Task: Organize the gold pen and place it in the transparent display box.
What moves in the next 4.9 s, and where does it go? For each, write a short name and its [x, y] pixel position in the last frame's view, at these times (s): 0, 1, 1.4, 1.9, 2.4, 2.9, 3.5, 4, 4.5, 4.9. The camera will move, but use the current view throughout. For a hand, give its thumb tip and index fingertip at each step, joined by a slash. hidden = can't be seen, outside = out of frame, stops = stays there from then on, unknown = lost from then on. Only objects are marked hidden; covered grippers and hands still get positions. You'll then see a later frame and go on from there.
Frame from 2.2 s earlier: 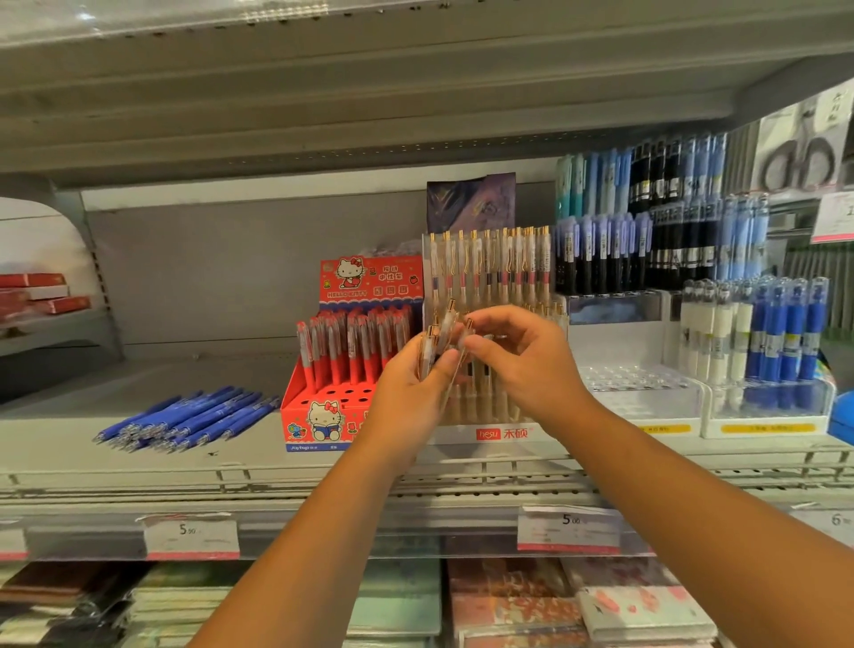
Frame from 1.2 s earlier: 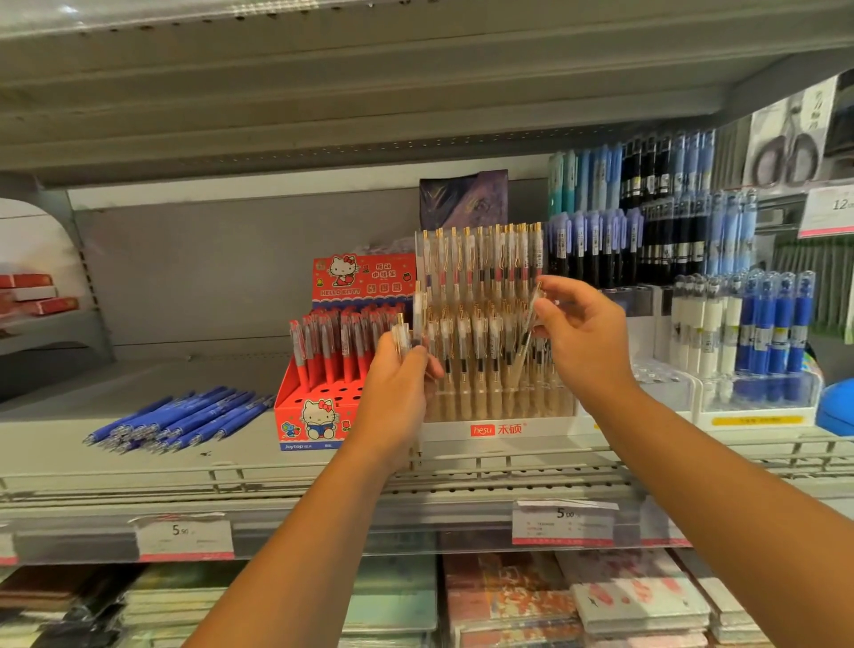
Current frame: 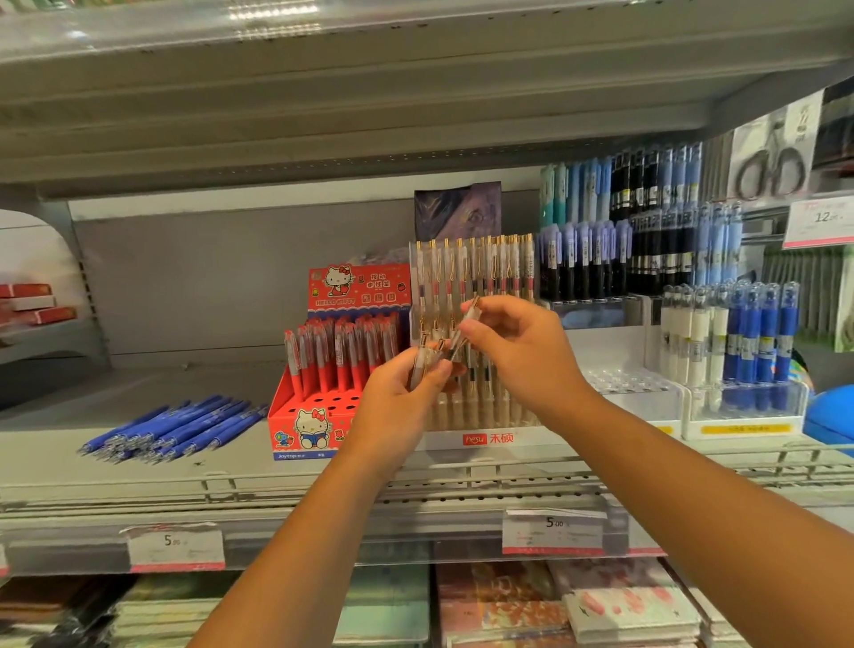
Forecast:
bunch of gold pens: [426, 361] [427, 360] [431, 373] [452, 368] [484, 366] hidden hidden hidden hidden hidden
clear gold pen: [456, 339] [541, 335] [519, 367] [520, 365] hidden hidden hidden hidden hidden hidden
clear gold pen: hidden hidden hidden hidden [501, 360] [553, 336] [534, 369] hidden hidden hidden
clear gold pen: hidden hidden hidden hidden hidden [484, 392] [485, 394] [510, 380] [580, 329] [563, 331]
left hand: [448, 357]/[464, 350] [428, 362]/[447, 352] [444, 369]/[460, 362] [472, 363]/[482, 358] [506, 363]/[516, 359] [502, 377]/[493, 355] [504, 377]/[484, 344] [527, 371]/[507, 332] [520, 374]/[527, 285] [522, 380]/[532, 295]
right hand: [463, 323]/[459, 308] [557, 305]/[562, 283] [513, 339]/[515, 316] [518, 335]/[521, 308] [502, 342]/[495, 329] [561, 293]/[577, 282] [520, 330]/[535, 330] [511, 336]/[515, 318] [593, 293]/[599, 273] [574, 297]/[580, 271]

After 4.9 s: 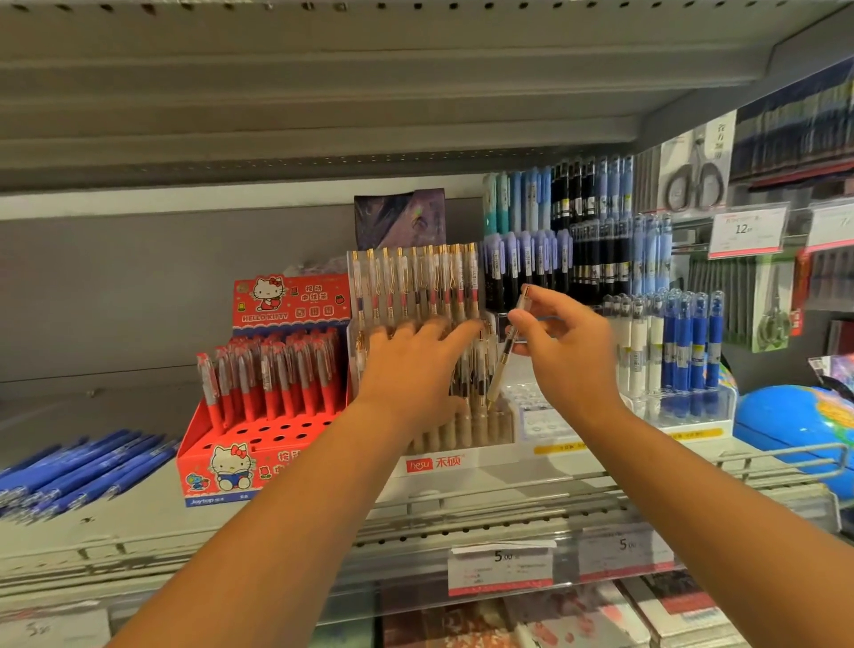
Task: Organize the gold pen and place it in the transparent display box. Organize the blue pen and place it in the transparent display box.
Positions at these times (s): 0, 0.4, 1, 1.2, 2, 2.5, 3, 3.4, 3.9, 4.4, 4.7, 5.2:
clear gold pen: [507, 347] [495, 372] [493, 380] [493, 392] hidden hidden hidden hidden hidden hidden hidden hidden
bunch of blue pens: [53, 472] [53, 472] [53, 472] [53, 472] [53, 472] [53, 472] [21, 492] outside outside outside [20, 481] outside
left hand: [468, 398]/[476, 308] [468, 396]/[473, 308] [470, 397]/[478, 308] [464, 376]/[468, 305] [25, 471]/[33, 455] [38, 459]/[26, 457] [51, 470]/[46, 467] [31, 490]/outside [14, 481]/outside [24, 467]/[1, 479] [66, 458]/[84, 432] [35, 484]/[4, 485]
right hand: [517, 311]/[523, 283] [490, 341]/[493, 318] [490, 362]/[493, 328] [496, 353]/[514, 300] [101, 448]/[104, 431] [54, 456]/[88, 451] [80, 455]/[93, 453] [90, 444]/[87, 450] [72, 449]/[76, 453] [82, 430]/[90, 437] [85, 433]/[95, 441] [93, 410]/[88, 411]

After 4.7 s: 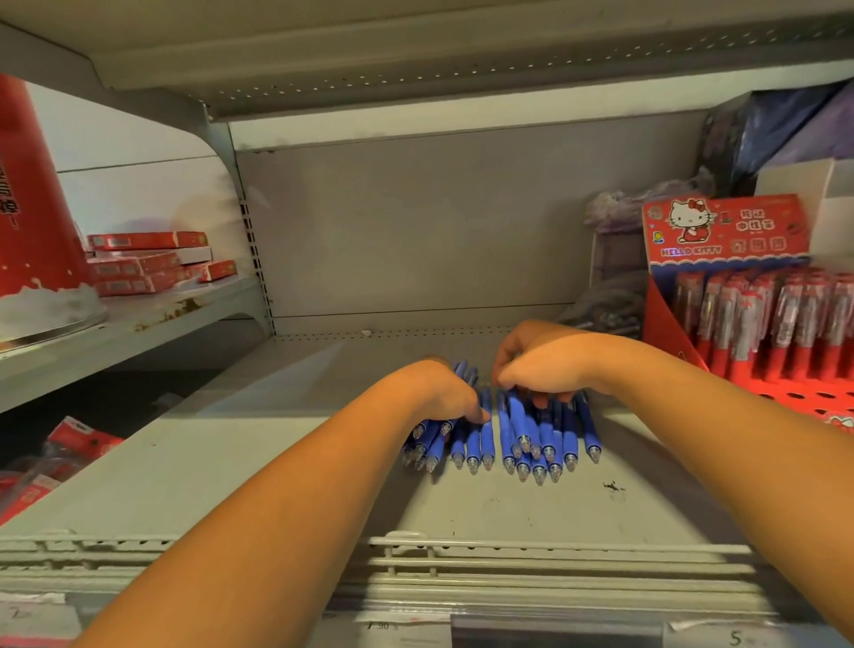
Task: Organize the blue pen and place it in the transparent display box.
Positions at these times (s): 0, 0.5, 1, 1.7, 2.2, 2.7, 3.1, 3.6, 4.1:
bunch of blue pens: [440, 425] [445, 428] [423, 378] [696, 316] outside outside outside outside outside
blue pen: [518, 418] [522, 403] [509, 343] outside outside outside outside outside outside
left hand: [489, 406]/[462, 376] [471, 432]/[451, 431] [450, 378]/[419, 333] [771, 306]/[728, 278] outside outside outside outside outside
right hand: [504, 380]/[501, 388] [509, 354]/[495, 355] [500, 326]/[499, 282] outside outside outside outside outside outside

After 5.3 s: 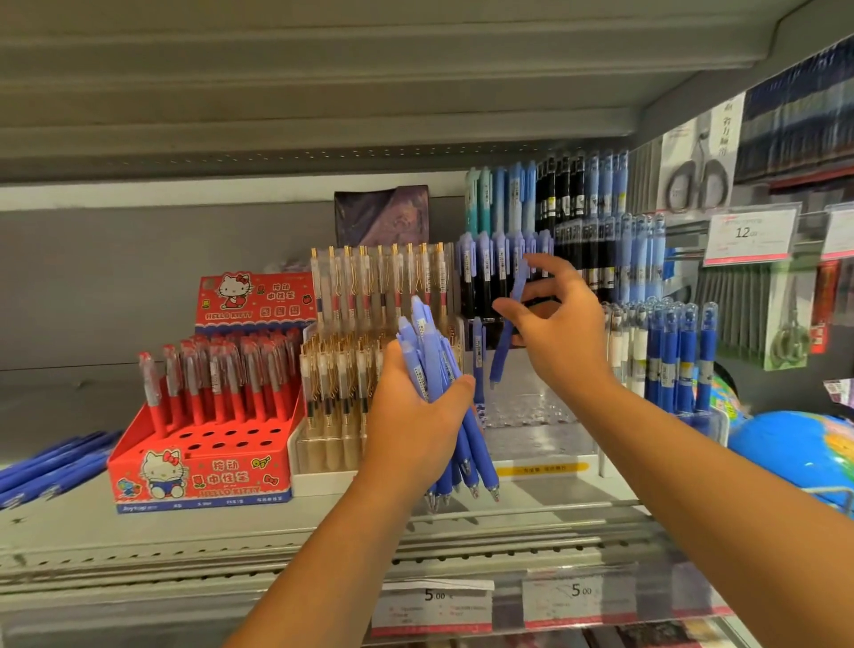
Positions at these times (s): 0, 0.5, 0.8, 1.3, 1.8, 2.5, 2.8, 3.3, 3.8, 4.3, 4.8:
blue pen: [510, 321] [495, 361] stops
blue pen: hidden hidden hidden [478, 409] [520, 331] [512, 362] stops
blue pen: hidden hidden hidden hidden hidden hidden hidden [480, 385] [538, 332] [528, 360] [530, 348]
left hand: [470, 367]/[444, 340] [477, 371]/[455, 343] [475, 369]/[453, 338] [487, 377]/[470, 341] [467, 373]/[455, 344] [478, 393]/[471, 351] [475, 382]/[456, 340] [475, 376]/[454, 333] [470, 378]/[447, 329] [476, 374]/[462, 335] [477, 373]/[456, 333]
right hand: [499, 298]/[524, 259] [487, 346]/[497, 330] [488, 336]/[499, 311] [469, 363]/[463, 360] [534, 289]/[531, 265] [515, 333]/[509, 317] [506, 320]/[507, 308] [482, 349]/[480, 318] [547, 302]/[550, 274] [536, 343]/[534, 317] [523, 350]/[538, 316]

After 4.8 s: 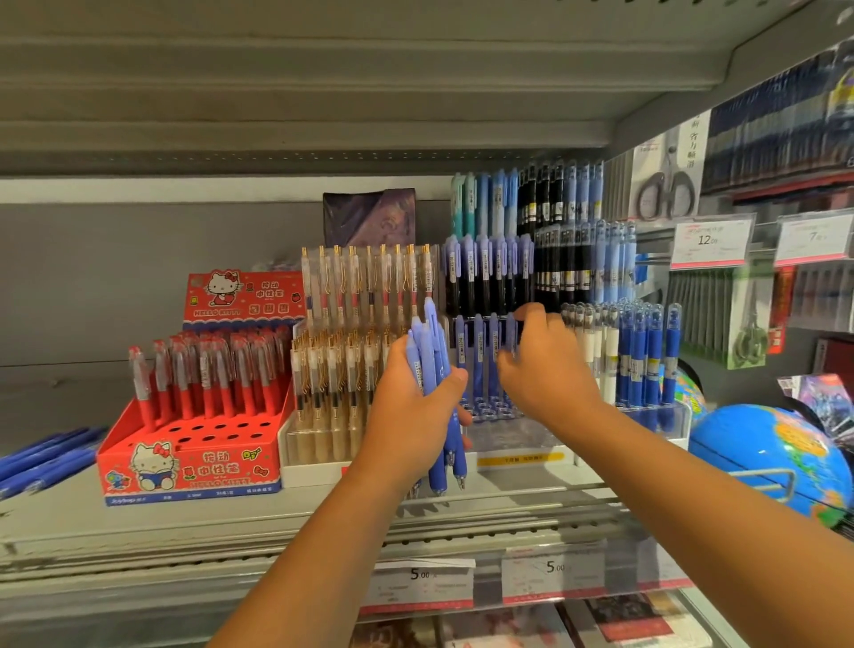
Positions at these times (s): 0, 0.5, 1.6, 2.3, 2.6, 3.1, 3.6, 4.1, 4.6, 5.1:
blue pen: hidden [456, 391] [519, 332] [522, 354] [521, 348] [521, 350] stops
blue pen: hidden hidden hidden hidden hidden [451, 378] [492, 357] [532, 328] [532, 340] [536, 359]
left hand: [461, 367]/[442, 330] [469, 371]/[454, 328] [458, 369]/[445, 327] [461, 369]/[450, 340] [463, 369]/[453, 339] [474, 373]/[464, 343] [475, 372]/[459, 344] [457, 371]/[449, 340] [458, 374]/[444, 330] [455, 365]/[449, 341]
right hand: [505, 347]/[518, 315] [453, 357]/[450, 349] [516, 302]/[517, 270] [541, 342]/[524, 294] [540, 358]/[528, 297] [455, 349]/[444, 333] [498, 320]/[494, 309] [518, 305]/[539, 268] [527, 316]/[528, 275] [562, 344]/[545, 288]

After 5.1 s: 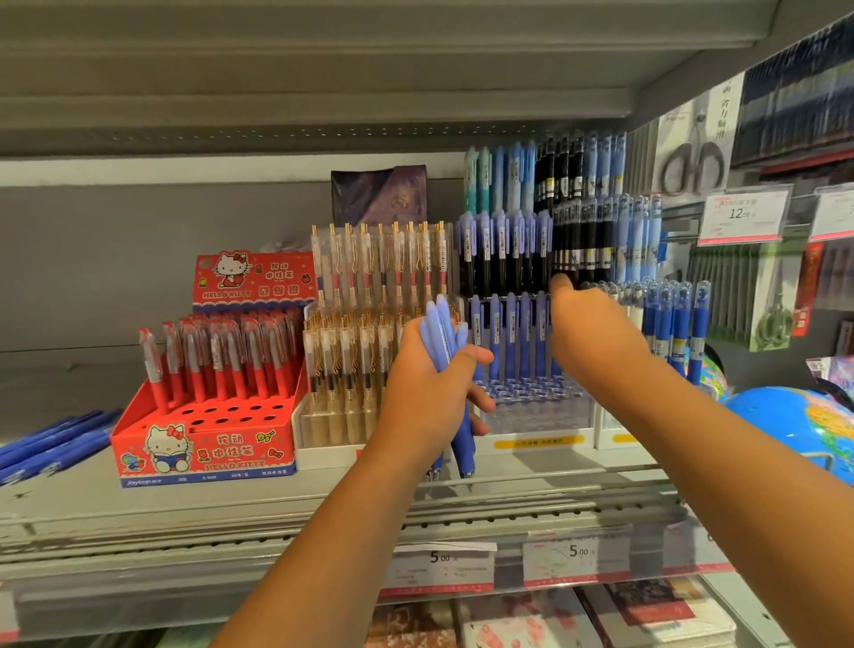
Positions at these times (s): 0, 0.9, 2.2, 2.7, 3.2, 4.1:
bunch of blue pens: [450, 382] [438, 373] [425, 364] [433, 366] [434, 369] [423, 357]
blue pen: [555, 341] [560, 305] hidden hidden hidden hidden
blue pen: hidden [464, 359] [485, 338] [482, 339] [493, 344] [493, 344]
blue pen: hidden hidden hidden hidden [461, 349] [506, 334]
left hand: [473, 345]/[467, 321] [459, 327]/[445, 293] [443, 319]/[432, 295] [453, 328]/[437, 300] [462, 326]/[458, 313] [445, 313]/[451, 323]
right hand: [582, 325]/[565, 267] [471, 340]/[456, 337] [474, 314]/[492, 309] [484, 313]/[488, 299] [473, 328]/[462, 312] [521, 299]/[515, 281]

